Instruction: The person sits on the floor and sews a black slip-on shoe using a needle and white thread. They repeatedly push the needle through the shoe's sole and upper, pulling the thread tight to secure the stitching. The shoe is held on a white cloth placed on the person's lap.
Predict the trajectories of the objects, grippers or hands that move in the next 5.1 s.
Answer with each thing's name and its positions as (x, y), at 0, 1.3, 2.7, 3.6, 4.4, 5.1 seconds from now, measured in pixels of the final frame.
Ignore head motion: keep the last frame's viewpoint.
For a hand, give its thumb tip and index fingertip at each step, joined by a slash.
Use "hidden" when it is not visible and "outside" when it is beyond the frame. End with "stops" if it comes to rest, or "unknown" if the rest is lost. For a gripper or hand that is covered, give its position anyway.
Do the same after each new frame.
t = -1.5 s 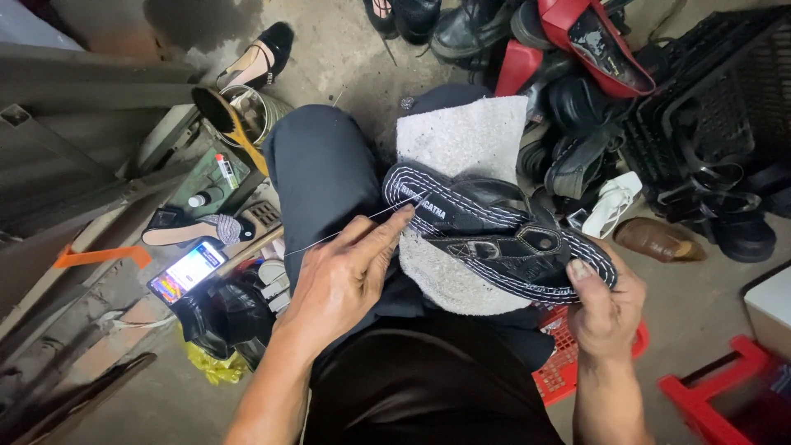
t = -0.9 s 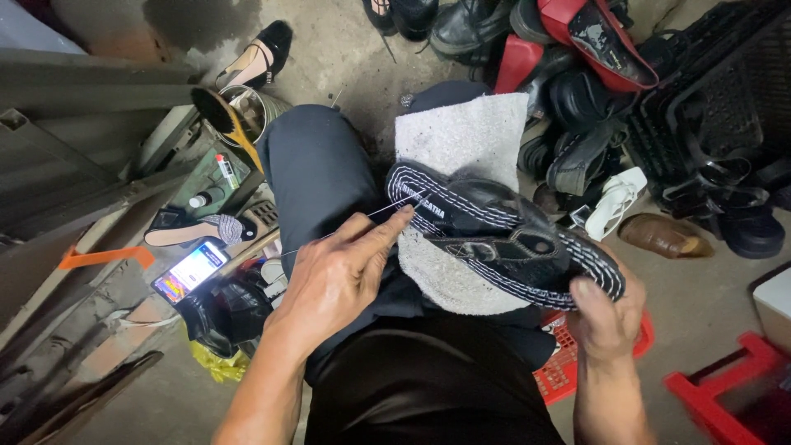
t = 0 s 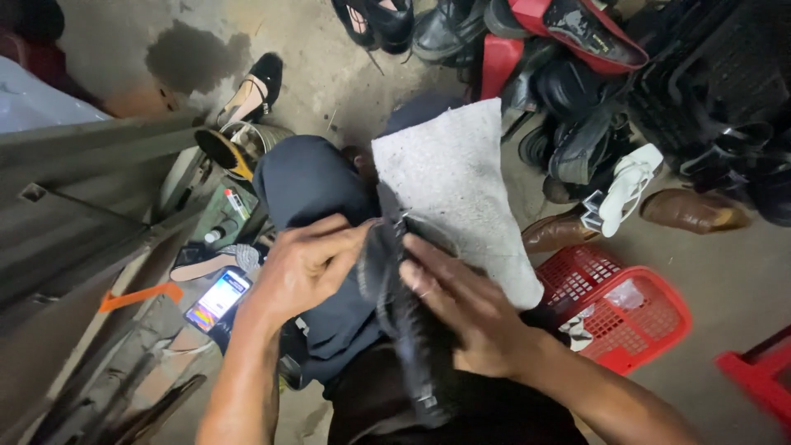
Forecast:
black sandal with white stitching: (405, 309) (387, 310) (400, 296) (442, 268) (487, 247) (417, 305)
sewing awl needle: hidden hidden (344, 249) (327, 246) (398, 227) hidden
white thread: (433, 231) (408, 226) (396, 229) (343, 242) (375, 231) (411, 222)
left hand: (358, 244)/(377, 227) (351, 256)/(355, 253) (369, 268)/(328, 262) (318, 288)/(319, 247) (361, 270)/(385, 231) (368, 241)/(378, 250)
right hand: (399, 333)/(408, 271) (512, 203)/(524, 177) (417, 249)/(403, 216) (485, 325)/(480, 252) (577, 273)/(544, 224) (418, 361)/(416, 298)

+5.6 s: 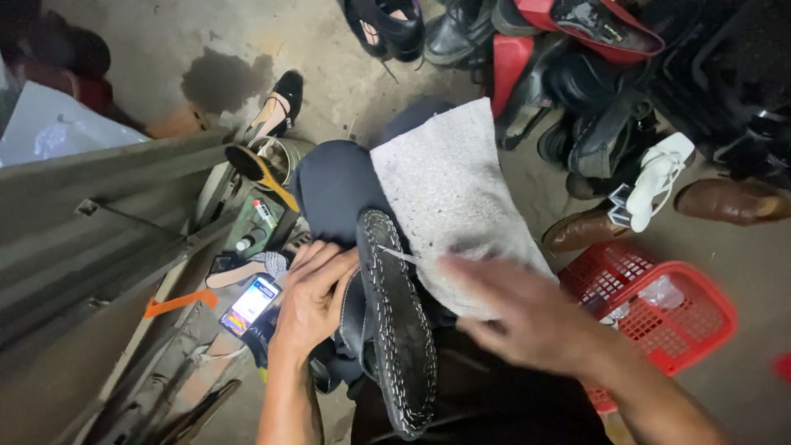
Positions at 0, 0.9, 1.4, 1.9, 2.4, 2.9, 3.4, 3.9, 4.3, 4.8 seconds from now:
black sandal with white stitching: (395, 319) (403, 304) (404, 291) (409, 286) (408, 284) (424, 273) (418, 273) (418, 274) (422, 274) (427, 277)
sewing awl needle: hidden hidden (383, 232) (322, 266) (361, 247) hidden hidden hidden hidden (393, 234)
white thread: (402, 256) (399, 237) (399, 233) (356, 237) (343, 230) (344, 240) (351, 256) (368, 236) (368, 249) (397, 228)
left hand: (357, 265)/(369, 257) (362, 250)/(378, 246) (373, 254)/(369, 243) (339, 274)/(318, 267) (369, 251)/(364, 228) (345, 294)/(348, 283) (391, 284)/(381, 297) (390, 264)/(386, 271) (377, 266)/(376, 284) (389, 244)/(386, 240)
right hand: (461, 329)/(434, 256) (423, 252)/(408, 237) (432, 249)/(410, 211) (440, 257)/(421, 248) (403, 361)/(391, 258) (432, 312)/(423, 266) (426, 308)/(418, 259) (424, 308)/(416, 259) (429, 309)/(419, 263) (450, 314)/(429, 275)

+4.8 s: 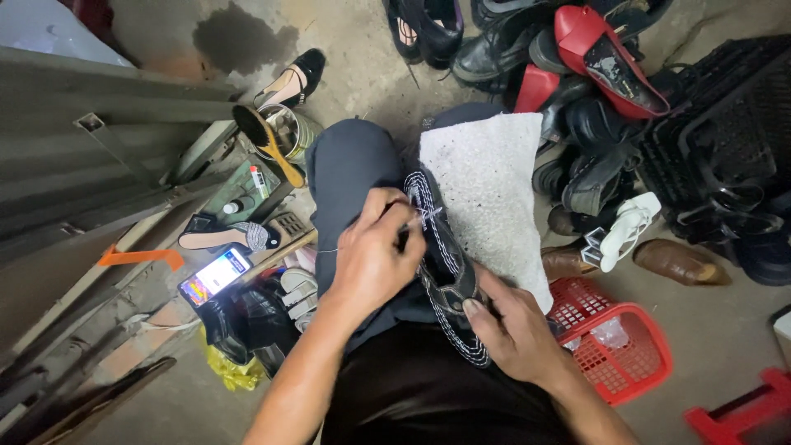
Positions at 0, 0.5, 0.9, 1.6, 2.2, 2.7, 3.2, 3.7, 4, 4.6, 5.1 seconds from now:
black sandal with white stitching: (445, 267) (444, 265) (441, 264) (439, 264) (462, 259) (515, 241) (514, 240) (496, 254) (463, 270) (416, 289) (415, 288)
sewing awl needle: (420, 219) (235, 320) hidden hidden hidden (435, 218) (443, 215) (432, 213) hidden hidden hidden
white thread: (426, 214) (368, 239) (391, 232) (441, 234) (388, 212) (374, 229) (382, 226) (416, 213) (495, 230) (467, 255) (428, 240)
left hand: (415, 228)/(412, 224) (245, 321)/(242, 335) (252, 353)/(254, 362) (392, 247)/(410, 220) (373, 255)/(385, 224) (407, 258)/(425, 235) (411, 252)/(433, 230) (402, 238)/(429, 221) (408, 227)/(428, 224) (353, 250)/(398, 231) (381, 240)/(390, 239)
right hand: (468, 303)/(450, 264) (456, 310)/(453, 257) (672, 219)/(638, 238) (468, 267)/(467, 246) (479, 331)/(482, 297) (581, 274)/(574, 273) (585, 267)/(577, 266) (487, 299)/(509, 228) (456, 340)/(470, 246) (550, 226)/(576, 220) (470, 296)/(453, 281)

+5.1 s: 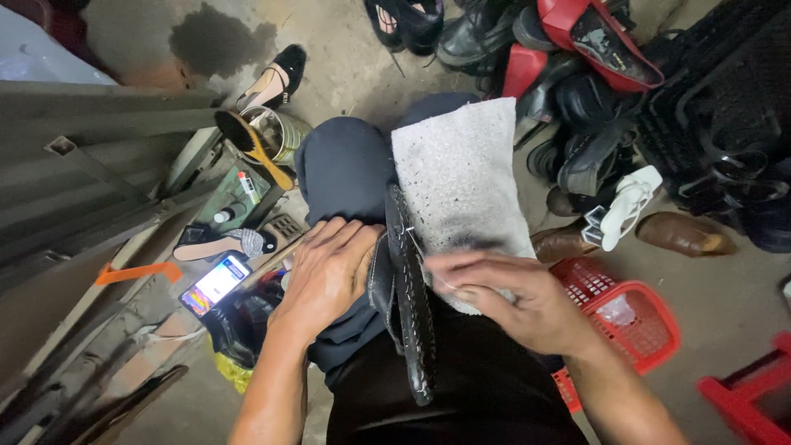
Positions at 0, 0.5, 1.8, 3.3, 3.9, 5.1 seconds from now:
black sandal with white stitching: (405, 292) (412, 286) (413, 274) (447, 266) (450, 264) (452, 259)
sewing awl needle: hidden hidden (343, 241) (410, 235) (412, 238) (287, 321)
white thread: (414, 242) (419, 230) (368, 220) (398, 221) (404, 218) (363, 252)
left hand: (368, 244)/(378, 242) (386, 235)/(383, 249) (349, 256)/(362, 277) (397, 233)/(393, 207) (396, 231)/(397, 203) (292, 326)/(294, 347)
right hand: (461, 297)/(442, 283) (428, 244)/(415, 220) (482, 365)/(460, 329) (487, 314)/(474, 273) (491, 312)/(478, 274) (497, 308)/(482, 273)

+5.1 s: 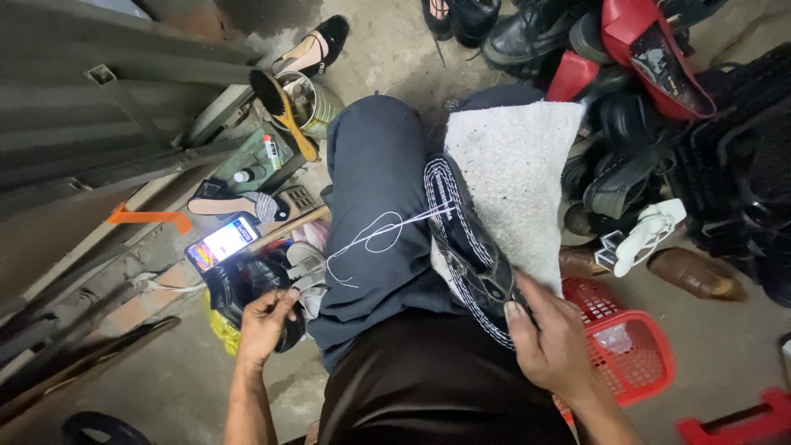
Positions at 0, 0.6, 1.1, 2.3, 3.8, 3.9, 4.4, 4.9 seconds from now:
black sandal with white stitching: (472, 252) (474, 263) (482, 269) (483, 243) (447, 248) (439, 249) stops
sewing awl needle: (292, 288) (257, 306) (214, 311) hidden (423, 247) (407, 250) (404, 241) (402, 233)
white thread: (377, 232) (359, 246) (353, 246) (385, 235) (484, 204) (473, 204) (448, 205) (443, 232)
left hand: (295, 293)/(295, 314) (271, 308)/(272, 324) (196, 306)/(212, 321) (331, 248)/(330, 238) (394, 248)/(421, 212) (396, 239)/(423, 215) (380, 228)/(399, 204) (386, 241)/(412, 222)
right hand: (511, 308)/(500, 271) (536, 305)/(517, 275) (561, 310)/(528, 290) (539, 286)/(536, 256) (586, 219)/(611, 201) (556, 214)/(574, 195) (482, 209)/(488, 216) (471, 382)/(466, 268)

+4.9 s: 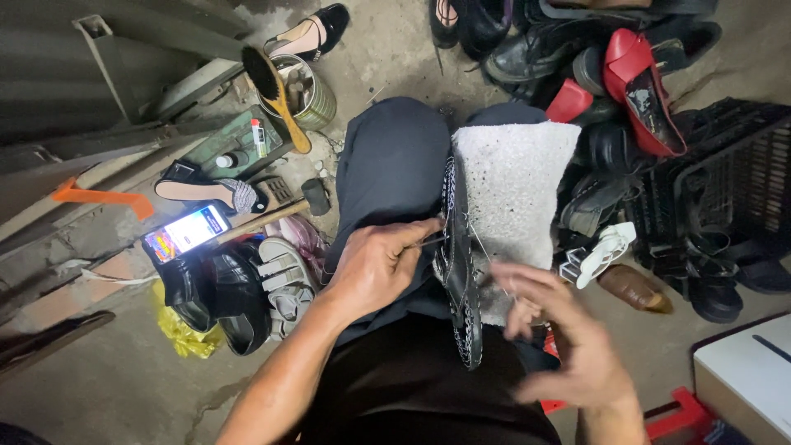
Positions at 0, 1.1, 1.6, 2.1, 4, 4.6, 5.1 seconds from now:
black sandal with white stitching: (460, 262) (505, 251) (563, 274) (574, 304) (509, 211) (491, 202) (487, 208)
sewing awl needle: (429, 241) hidden hidden (222, 377) hidden (298, 195) hidden
white thread: (480, 245) (351, 279) (420, 272) (364, 296) hidden (367, 232) hidden
left hand: (412, 248)/(439, 231) (458, 249)/(483, 213) (345, 315)/(354, 292) (196, 396)/(188, 369) unknown
right hand: (512, 397)/(507, 283) (496, 305)/(508, 267) (586, 322)/(579, 307) (596, 348)/(601, 324) (536, 233)/(532, 229) (513, 211)/(513, 216) (494, 226)/(502, 214)

